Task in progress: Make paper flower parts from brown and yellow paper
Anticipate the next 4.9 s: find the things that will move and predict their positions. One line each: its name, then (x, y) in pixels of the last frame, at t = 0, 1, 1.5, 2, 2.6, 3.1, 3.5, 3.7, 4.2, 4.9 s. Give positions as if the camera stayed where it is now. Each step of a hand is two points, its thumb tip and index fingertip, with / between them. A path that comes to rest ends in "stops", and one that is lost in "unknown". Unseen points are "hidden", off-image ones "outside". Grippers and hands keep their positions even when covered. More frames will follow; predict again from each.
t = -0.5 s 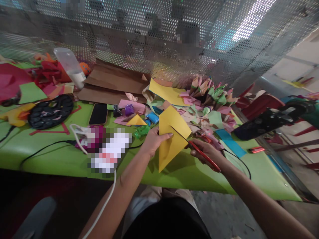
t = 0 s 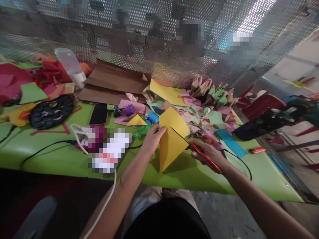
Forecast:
folded yellow paper: (171, 140) (174, 143) (175, 145) (175, 145) (168, 145) (170, 146) (169, 147) (170, 148) (173, 151) (173, 152)
left hand: (169, 127)/(168, 128) (172, 130)/(170, 131) (175, 133)/(174, 133) (176, 132)/(174, 134) (166, 125)/(163, 126) (170, 127)/(167, 128) (169, 127)/(167, 128) (170, 128)/(169, 129) (172, 130)/(171, 132) (173, 131)/(172, 134)

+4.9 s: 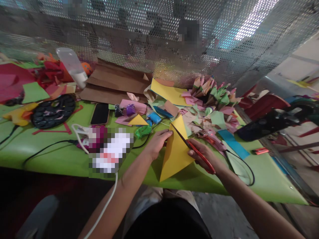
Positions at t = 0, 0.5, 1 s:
folded yellow paper: (175, 152) (174, 151) (172, 141)
red-handled scissors: (192, 147) (193, 145) (189, 109)
left hand: (174, 131)/(174, 134) (173, 130)/(170, 131) (167, 128)/(165, 126)
right hand: (183, 151)/(184, 150) (185, 149)/(186, 149) (191, 113)/(189, 106)

